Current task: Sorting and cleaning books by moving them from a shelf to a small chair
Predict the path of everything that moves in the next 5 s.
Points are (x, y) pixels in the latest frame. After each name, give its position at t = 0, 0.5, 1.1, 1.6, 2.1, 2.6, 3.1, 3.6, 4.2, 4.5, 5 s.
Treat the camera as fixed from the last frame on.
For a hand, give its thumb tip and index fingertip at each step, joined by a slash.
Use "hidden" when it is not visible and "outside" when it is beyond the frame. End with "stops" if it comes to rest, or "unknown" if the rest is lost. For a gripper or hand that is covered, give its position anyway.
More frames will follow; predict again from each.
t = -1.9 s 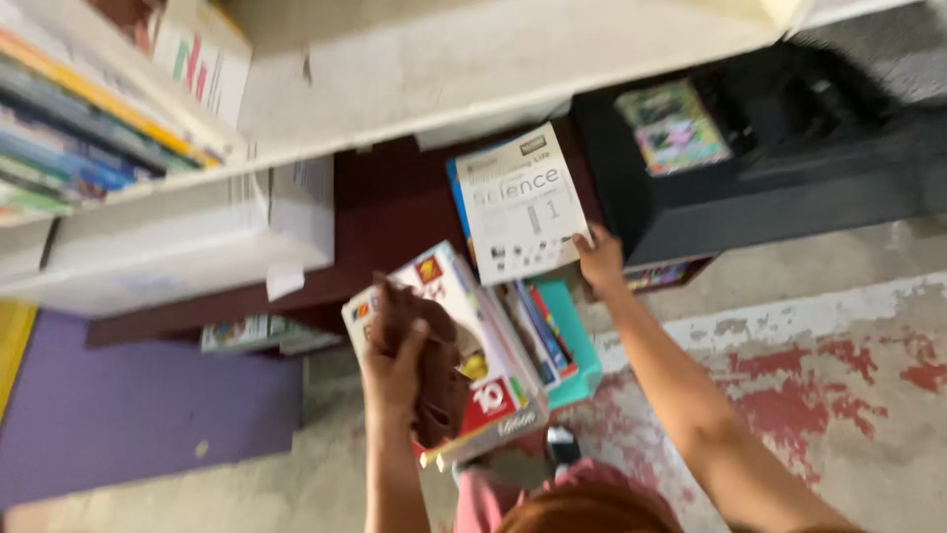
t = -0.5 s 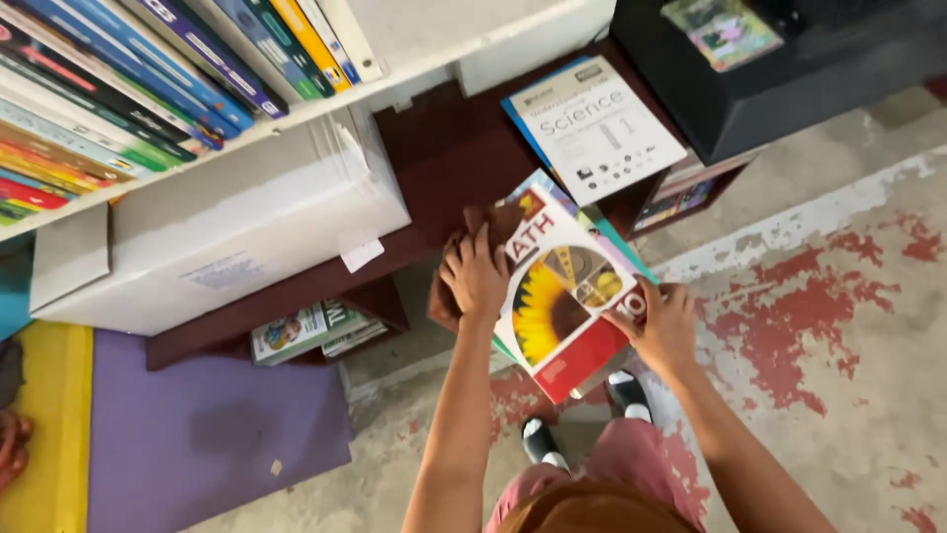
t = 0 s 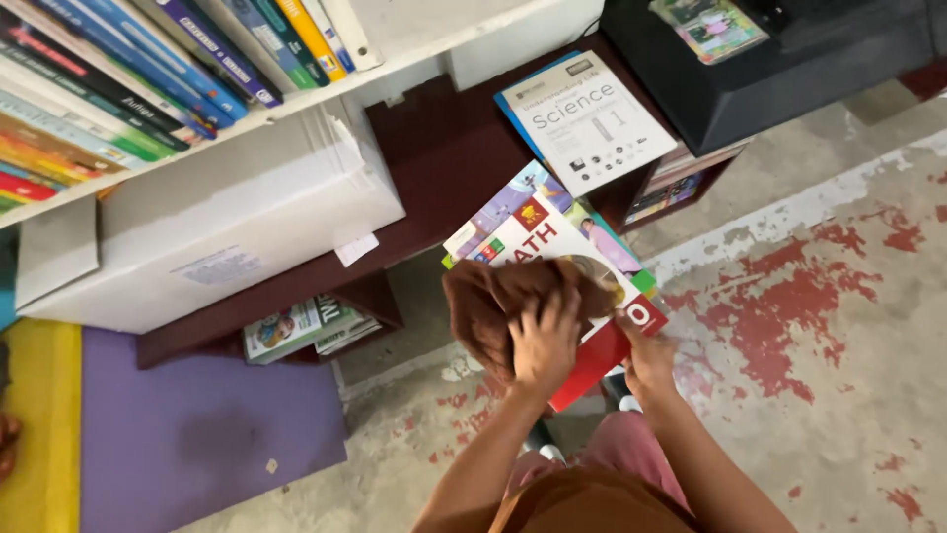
brown cleaning cloth: (503, 305) (590, 262) (573, 248) (523, 260) (533, 236) (539, 270) (468, 222) (525, 231) (552, 268) (577, 170) (548, 219)
E-Math sunflower book: (570, 296) (599, 226) (561, 242) (584, 255) (597, 289) (568, 269) (569, 264) (593, 281) (601, 221) (598, 88) (585, 112)
left hand: (576, 325)/(578, 293) (633, 310)/(658, 271) (619, 270)/(624, 262) (556, 287)/(556, 255) (598, 228)/(598, 196) (562, 291)/(560, 285) (473, 221)/(472, 183) (567, 221)/(567, 193) (583, 288)/(527, 255) (586, 142)/(539, 115) (592, 245)/(566, 203)
right hand: (624, 313)/(636, 315) (665, 311)/(692, 274) (575, 363)/(562, 333) (569, 351)/(573, 312) (683, 298)/(668, 297) (613, 315)/(627, 298) (538, 370)/(533, 344) (618, 348)/(672, 313) (688, 254)/(683, 238) (667, 106)/(666, 104) (611, 264)/(621, 231)

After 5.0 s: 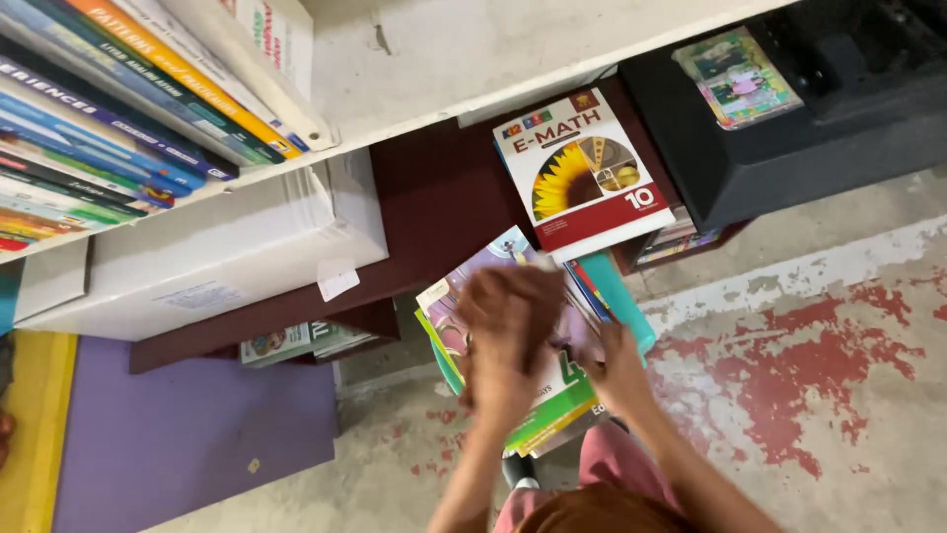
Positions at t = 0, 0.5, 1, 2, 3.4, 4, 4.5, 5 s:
brown cleaning cloth: (511, 311) (439, 324) (477, 410) (530, 377) (470, 333) (371, 375) (487, 321) (471, 437)
purple and green Science 4 book: (511, 341) (522, 344) (509, 348) (513, 357) (530, 405) (487, 386) (540, 393) (518, 368)
left hand: (552, 344)/(530, 297) (482, 343)/(466, 315) (500, 441)/(480, 406) (560, 416)/(567, 398) (511, 333)/(498, 304) (340, 349)/(347, 328) (522, 343)/(515, 308) (484, 441)/(449, 421)
right hand: (583, 351)/(598, 317) (568, 373)/(594, 341) (549, 415)/(556, 417) (550, 450)/(557, 421) (576, 444)/(582, 435) (532, 468)/(525, 457) (513, 480)/(516, 430) (571, 421)/(602, 401)

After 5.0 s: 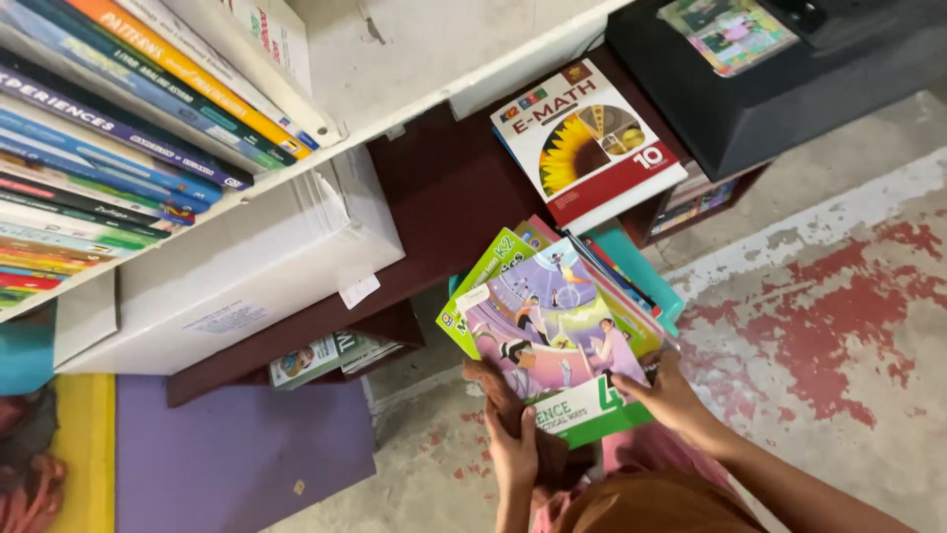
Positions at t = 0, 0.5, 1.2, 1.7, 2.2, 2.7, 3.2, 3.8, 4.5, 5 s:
brown cleaning cloth: (518, 415) (546, 276) (529, 285) (464, 324) (516, 396) (503, 343) (512, 286) (547, 354) (581, 332) (512, 329)
purple and green Science 4 book: (555, 341) (574, 200) (589, 129) stops
lime green Mathematics book: (485, 281) (485, 281) (485, 281) (485, 281) (539, 326) (561, 311) (593, 342) (557, 299) (565, 315) (567, 308)
left hand: (531, 416)/(493, 401) (561, 260)/(517, 252) (562, 307)/(530, 279) (489, 328)/(456, 316) (522, 383)/(489, 372) (528, 359)/(491, 327) (545, 282)/(541, 253) (584, 386)/(540, 331) (629, 344)/(637, 308) (537, 344)/(508, 319)
right hand: (618, 385)/(646, 363) (657, 221)/(657, 214) (621, 273)/(621, 246) (604, 330)/(600, 294) (584, 395)/(614, 351) (609, 356)/(616, 354) (645, 351)/(636, 352) (651, 363)/(584, 336) (619, 371)/(623, 356) (610, 338)/(612, 314)

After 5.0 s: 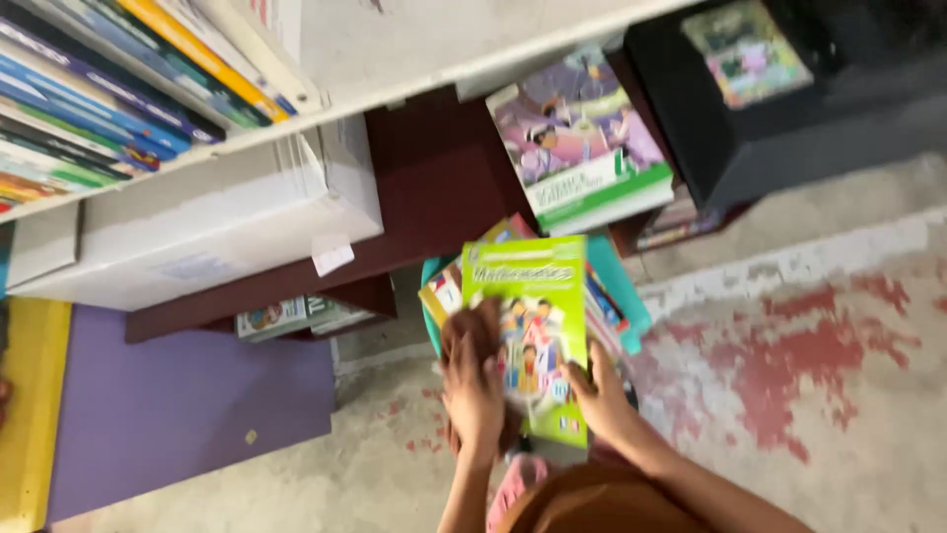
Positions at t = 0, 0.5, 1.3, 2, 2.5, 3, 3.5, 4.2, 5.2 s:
brown cleaning cloth: (473, 348) (531, 219) (557, 194) (566, 211) (494, 317) (548, 354) (534, 390) (479, 391) (475, 329)
lime green Mathematics book: (530, 335) (566, 161) (604, 154) (640, 142) stops
yellow Pluma book: (447, 293) (447, 293) (447, 293) (447, 293) (447, 293) (447, 293) (516, 330) (521, 331) (536, 325)
left hand: (495, 366)/(471, 337) (540, 180)/(489, 156) (583, 143)/(558, 150) (585, 181)/(556, 143) (530, 307)/(523, 277) (571, 350)/(571, 329) (554, 363)/(538, 338) (499, 373)/(486, 351) (499, 309)/(474, 282)
right hand: (566, 372)/(572, 348) (630, 148)/(637, 124) (679, 148)/(673, 154) (690, 210)/(706, 181) (595, 386)/(616, 340) (589, 361)/(616, 348) (579, 393)/(591, 370) (558, 402)/(588, 346) (564, 395)/(608, 336)

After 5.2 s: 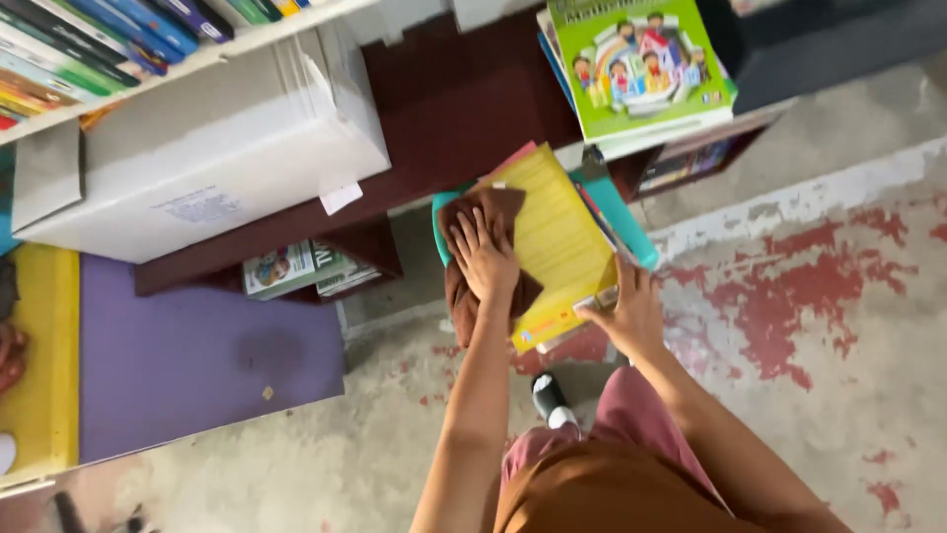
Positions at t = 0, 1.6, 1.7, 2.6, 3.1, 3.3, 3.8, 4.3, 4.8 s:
brown cleaning cloth: (482, 259) (473, 288) (527, 293) (570, 331) (582, 163) (543, 157) (552, 219) (536, 294) (542, 284)
yellow Pluma book: (545, 249) (549, 236) (541, 238) (605, 194) (668, 37) (683, 27) (652, 55) stops
red Science teacher's book: (518, 155) (518, 155) (518, 155) (518, 155) (518, 155) (518, 155) (518, 155) (518, 155) (521, 285)
left hand: (505, 239)/(480, 211) (510, 293)/(507, 291) (573, 298)/(581, 277) (558, 280)/(547, 265) (585, 113)/(561, 125) (564, 132)/(503, 122) (586, 225)/(590, 200) (591, 292)/(575, 282) (616, 338)/(567, 267)
right hand: (574, 316)/(617, 254) (595, 282)/(612, 250) (601, 288)/(607, 264) (664, 205)/(641, 189) (712, 71)/(726, 54) (722, 109)/(765, 64) (595, 295)/(615, 259) (596, 269)/(621, 244) (641, 264)/(606, 287)

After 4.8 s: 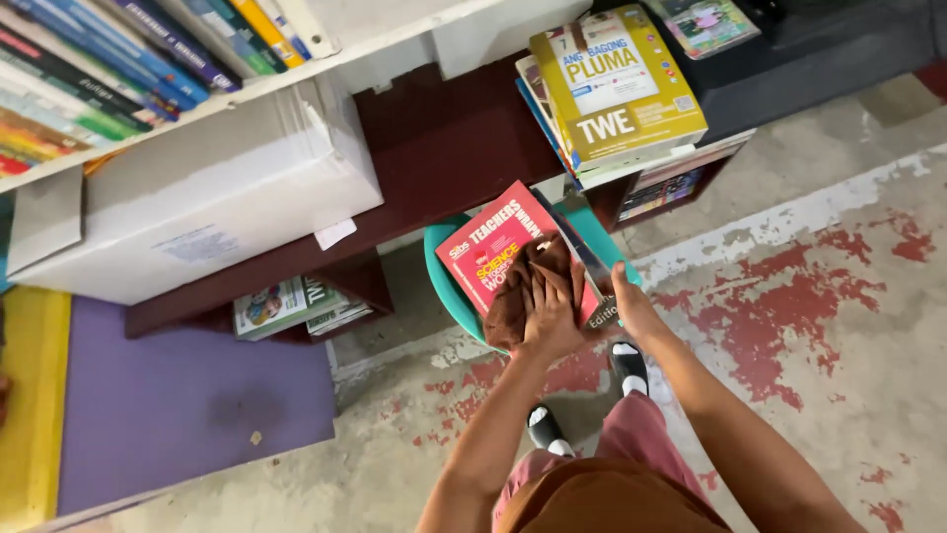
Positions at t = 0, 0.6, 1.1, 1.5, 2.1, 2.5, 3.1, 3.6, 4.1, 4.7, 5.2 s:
brown cleaning cloth: (533, 289) (454, 336) (554, 256) (511, 317) (512, 314) (490, 304) (485, 368) (494, 223) (529, 341) (582, 104) (545, 222)
red Science teacher's book: (511, 259) (514, 246) (547, 264) (534, 271) (539, 259) (507, 249) (518, 276) (538, 264) (532, 252) (621, 45) (627, 54)
left hand: (607, 335)/(555, 270) (498, 342)/(443, 312) (603, 261)/(606, 238) (558, 303)/(557, 288) (571, 300)/(539, 271) (525, 299)/(507, 316) (482, 357)/(471, 344) (523, 215)/(505, 193) (516, 324)/(496, 320) (596, 112)/(579, 94) (565, 240)/(546, 206)
right hand: (624, 260)/(594, 287) (547, 306)/(559, 287) (599, 307)/(618, 267) (604, 313)/(606, 276) (599, 297)/(608, 254) (542, 301)/(519, 316) (566, 312)/(576, 279) (575, 305)/(585, 269) (585, 259)/(571, 219) (646, 86)/(666, 40) (591, 290)/(598, 247)

